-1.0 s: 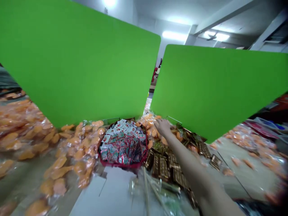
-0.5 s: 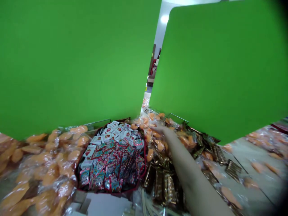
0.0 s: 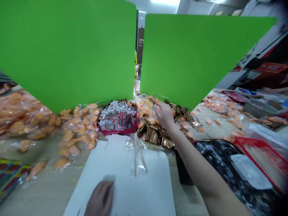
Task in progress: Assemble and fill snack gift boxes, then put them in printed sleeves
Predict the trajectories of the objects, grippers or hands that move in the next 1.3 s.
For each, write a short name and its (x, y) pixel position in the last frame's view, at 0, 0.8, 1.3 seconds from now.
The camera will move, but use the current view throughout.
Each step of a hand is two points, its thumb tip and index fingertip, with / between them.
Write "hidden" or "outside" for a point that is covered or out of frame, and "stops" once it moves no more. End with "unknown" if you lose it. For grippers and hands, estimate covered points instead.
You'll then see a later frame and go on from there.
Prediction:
printed snack box with white interior: (126, 183) (126, 183) (120, 192)
clear packet of wooden skewers: (139, 156) (140, 140) (147, 142)
left hand: (113, 191)/(114, 186) outside outside
right hand: (156, 110)/(155, 106) (150, 149)/(146, 145) (159, 166)/(159, 154)

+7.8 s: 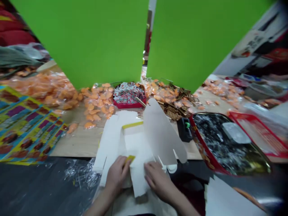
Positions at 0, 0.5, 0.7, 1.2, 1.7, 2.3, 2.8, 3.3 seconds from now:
printed snack box with white interior: (140, 147) (136, 141) (141, 147) (140, 144) (139, 141) (132, 144) (136, 145) (139, 144)
clear packet of wooden skewers: hidden hidden (154, 115) (154, 115) (154, 115) (154, 115) (156, 114) (148, 143)
left hand: (129, 165)/(129, 167) (134, 184)/(137, 165) (131, 173)/(135, 167) (133, 165)/(137, 164) (138, 164)/(138, 169) (145, 166)/(149, 158) (128, 166)/(138, 161) (132, 164)/(136, 155)
right hand: (153, 174)/(150, 165) (156, 154)/(147, 156) (160, 170)/(155, 161) (150, 173)/(149, 178) (141, 164)/(142, 165) (209, 146)/(204, 144) (170, 116)/(169, 116) (161, 158)/(158, 151)

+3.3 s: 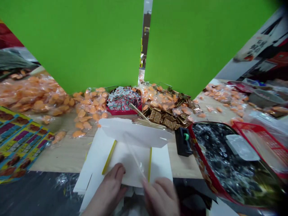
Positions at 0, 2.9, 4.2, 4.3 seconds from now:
gold snack packet: hidden (120, 173) (141, 167) (141, 167)
small foil tray: (242, 147) (241, 145) (119, 159) (120, 161)
left hand: (120, 184)/(126, 173) (119, 172)/(118, 164) (121, 179)/(122, 161) (124, 181)/(124, 162)
right hand: (150, 185)/(147, 175) (251, 148)/(242, 154) (163, 174)/(156, 165) (145, 171)/(138, 165)

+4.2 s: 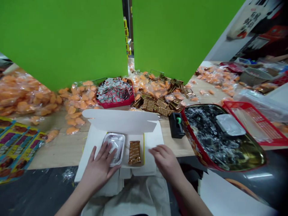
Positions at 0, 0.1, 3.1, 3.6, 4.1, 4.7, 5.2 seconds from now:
gold snack packet: (135, 152) (135, 153) (118, 147) stops
small red and white sachet: hidden hidden hidden (87, 96) (125, 144) (122, 147) (121, 148)
clear bag with orange snack: hidden hidden (135, 113) (133, 114) (181, 109) (140, 144) (134, 145)
clear bag of several orange snacks: hidden hidden hidden hidden hidden (62, 128) (61, 115)
left hand: (117, 166)/(117, 150) (121, 167)/(120, 151) (105, 92)/(103, 91) (84, 93)/(89, 100) (122, 150)/(120, 143) (120, 164)/(119, 150) (80, 128)/(82, 122)
right hand: (156, 156)/(149, 149) (139, 156)/(132, 151) unknown

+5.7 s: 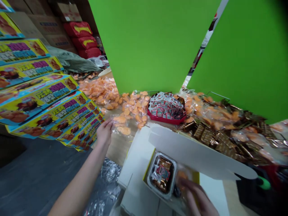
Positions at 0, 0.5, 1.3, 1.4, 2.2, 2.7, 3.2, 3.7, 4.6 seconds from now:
printed snack box with white interior: (176, 171) (176, 171) (176, 171) (176, 171) (174, 173) (170, 196) (176, 169) (178, 173) (179, 173)
clear bag of several orange snacks: (122, 124) (138, 151) (194, 185) (186, 187) (175, 178) hidden hidden hidden hidden
left hand: (114, 123)/(115, 120) (128, 146)/(125, 139) (160, 166)/(166, 153) (167, 175)/(172, 159) (158, 142)/(159, 137) (144, 188)/(155, 178) (164, 168)/(160, 153) (165, 169)/(160, 155) (158, 162)/(162, 145)

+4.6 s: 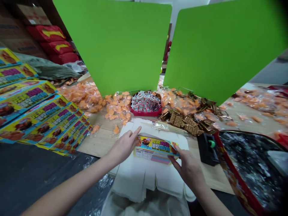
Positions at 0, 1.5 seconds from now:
left hand: (137, 143)/(140, 131) (148, 149)/(156, 142)
right hand: (173, 157)/(174, 146) (222, 162)/(218, 162)

